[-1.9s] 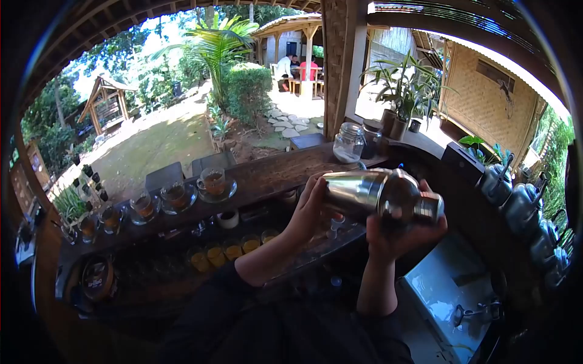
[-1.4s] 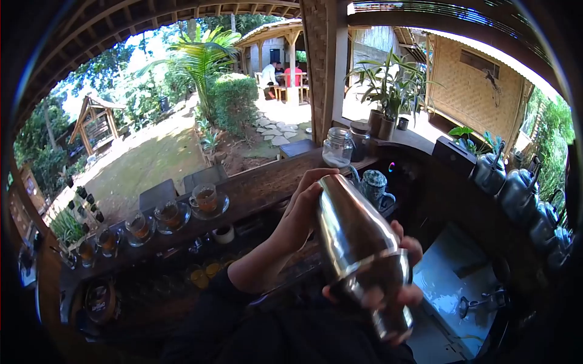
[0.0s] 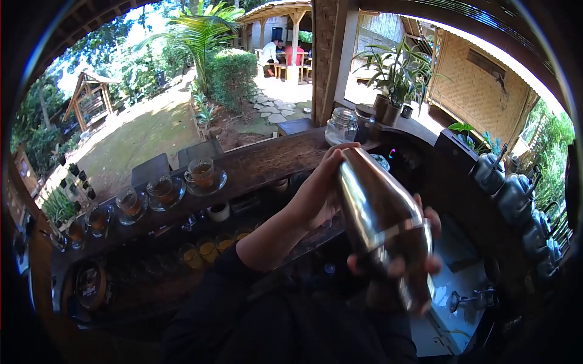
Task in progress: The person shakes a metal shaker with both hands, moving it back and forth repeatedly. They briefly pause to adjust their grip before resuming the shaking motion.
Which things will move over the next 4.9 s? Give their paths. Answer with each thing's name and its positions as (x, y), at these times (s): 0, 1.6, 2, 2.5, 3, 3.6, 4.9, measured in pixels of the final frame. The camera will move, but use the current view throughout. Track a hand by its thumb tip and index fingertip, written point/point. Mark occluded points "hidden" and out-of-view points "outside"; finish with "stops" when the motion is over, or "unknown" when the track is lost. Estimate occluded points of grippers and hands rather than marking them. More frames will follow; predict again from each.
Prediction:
stainless steel cocktail shaker: (385, 223) (111, 271) (99, 298) (124, 308) outside (155, 359) (135, 285)
left hand: (335, 151)/(357, 148) (99, 251)/(108, 235) (97, 288)/(99, 274) (108, 305)/(107, 284) (118, 349)/(111, 317) (111, 329)/(113, 307) (117, 273)/(125, 258)
right hand: (352, 245)/(424, 250) (123, 315)/(94, 298) (105, 341)/(88, 344) (142, 348)/(113, 338) outside outside (164, 343)/(152, 340)

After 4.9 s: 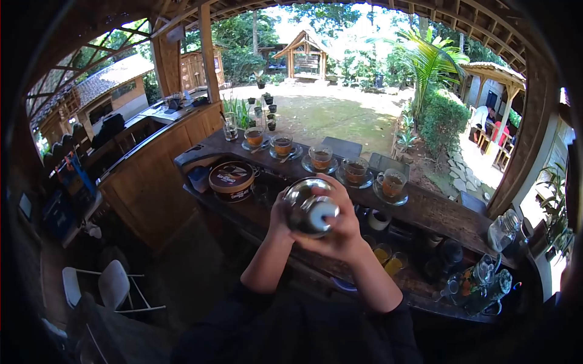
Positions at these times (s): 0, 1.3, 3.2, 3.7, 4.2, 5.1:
stainless steel cocktail shaker: (310, 207) (371, 274) (304, 255) (316, 242) (333, 247) (380, 232)
left hand: (288, 189)/(306, 187) (313, 236)/(335, 230) (285, 188)/(313, 186) (296, 192)/(318, 191) (302, 204)/(326, 201) (333, 211)/(356, 207)
right hand: (297, 252)/(315, 240) (370, 331)/(408, 307) (303, 299)/(306, 329) (312, 281)/(326, 294) (340, 300)/(362, 315) (380, 283)/(410, 248)

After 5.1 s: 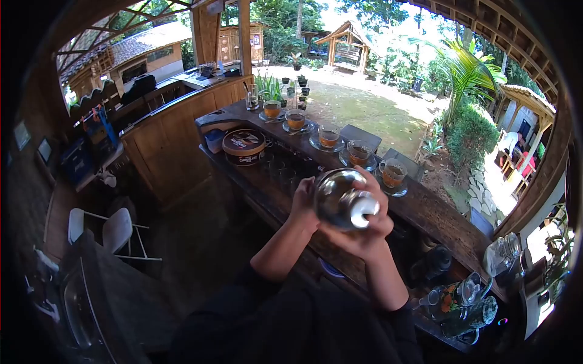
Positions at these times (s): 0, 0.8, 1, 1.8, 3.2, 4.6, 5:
stainless steel cocktail shaker: (344, 198) (307, 164) (280, 177) (319, 199) (314, 262) (284, 175) (289, 184)
left hand: (311, 175)/(333, 175) (282, 149)/(302, 153) (270, 138)/(295, 143) (312, 164)/(332, 171) (309, 179)/(342, 190) (291, 146)/(308, 147) (285, 152)/(307, 155)
right hand: (325, 244)/(354, 208) (286, 182)/(313, 148) (268, 203)/(272, 183) (292, 229)/(309, 213) (301, 316)/(307, 345) (270, 201)/(268, 196) (275, 212)/(282, 188)

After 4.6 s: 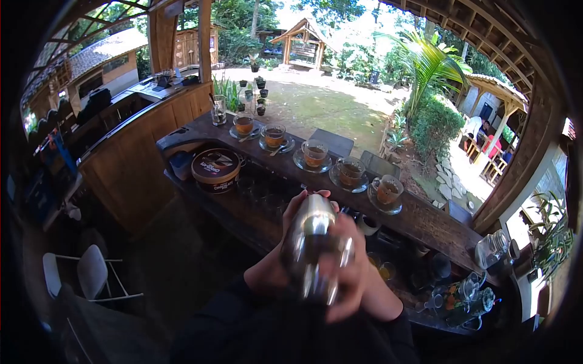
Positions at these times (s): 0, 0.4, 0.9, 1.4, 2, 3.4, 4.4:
stainless steel cocktail shaker: (315, 244) (326, 258) (352, 262) (360, 264) (340, 284) (360, 327) (380, 269)
left hand: (302, 193)/(326, 195) (301, 205)/(330, 207) (310, 226)/(335, 225) (322, 245)/(346, 239) (304, 222)/(333, 225) (322, 239)/(359, 243) (334, 256)/(357, 248)
right hand: (309, 284)/(331, 301) (323, 299)/(349, 289) (341, 302)/(376, 293) (359, 311)/(386, 300) (344, 327)/(370, 349) outside (382, 323)/(415, 309)

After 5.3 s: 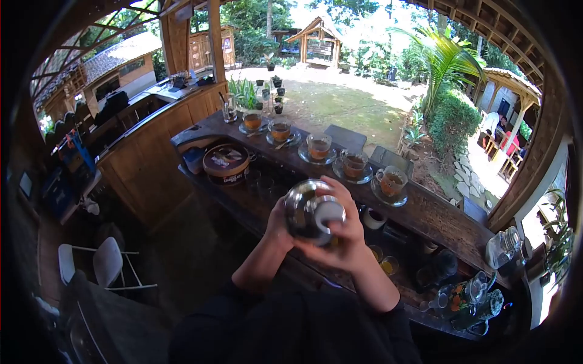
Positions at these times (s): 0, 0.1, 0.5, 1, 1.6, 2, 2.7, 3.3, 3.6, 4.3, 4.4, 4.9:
stainless steel cocktail shaker: (312, 211) (300, 244) (311, 235) (321, 303) (348, 271) (333, 264) (278, 260) (291, 216) (292, 244) (366, 250) (385, 287) (375, 327)
left hand: (284, 193)/(305, 193) (276, 186)/(303, 192) (292, 196)/(313, 200) (316, 221)/(339, 234) (312, 248)/(334, 250) (299, 238)/(319, 235) (253, 210)/(277, 211) (272, 180)/(296, 183) (267, 181)/(296, 184) (308, 239)/(332, 238) (316, 250)/(344, 248) (337, 257)/(371, 255)
right hand: (302, 259)/(311, 235) (296, 298)/(305, 305) (300, 284)/(315, 278) (323, 347)/outside (347, 319)/(380, 298) (337, 316)/(354, 278) (291, 317)/(282, 297) (282, 256)/(290, 240) (303, 300)/(302, 289) (369, 302)/(419, 263) (383, 338)/(424, 313) outside

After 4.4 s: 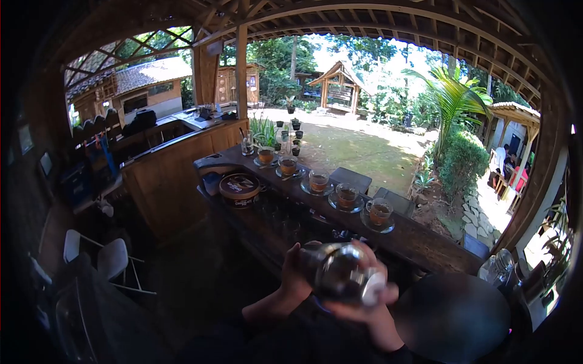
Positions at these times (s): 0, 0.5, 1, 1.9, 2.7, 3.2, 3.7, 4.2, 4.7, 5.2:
stainless steel cocktail shaker: (341, 271) (326, 297) (292, 265) (286, 223) (299, 269) (333, 290) (351, 258) (323, 235) (301, 222) (283, 234)
left hand: (294, 245)/(317, 246) (305, 244)/(331, 245) (278, 208)/(302, 212) (290, 198)/(306, 204) (306, 217)/(329, 229) (324, 247)/(342, 255) (341, 255)/(345, 254) (306, 229)/(324, 230) (288, 206)/(302, 209) (281, 199)/(302, 202)
right hand: (330, 306)/(359, 278) (328, 344)/(330, 339) (290, 313)/(295, 307) (268, 245)/(267, 238) (286, 310)/(282, 304) (329, 328)/(341, 327) (338, 291)/(354, 269) (311, 259)/(321, 242) (283, 242)/(294, 223) (279, 268)/(278, 244)

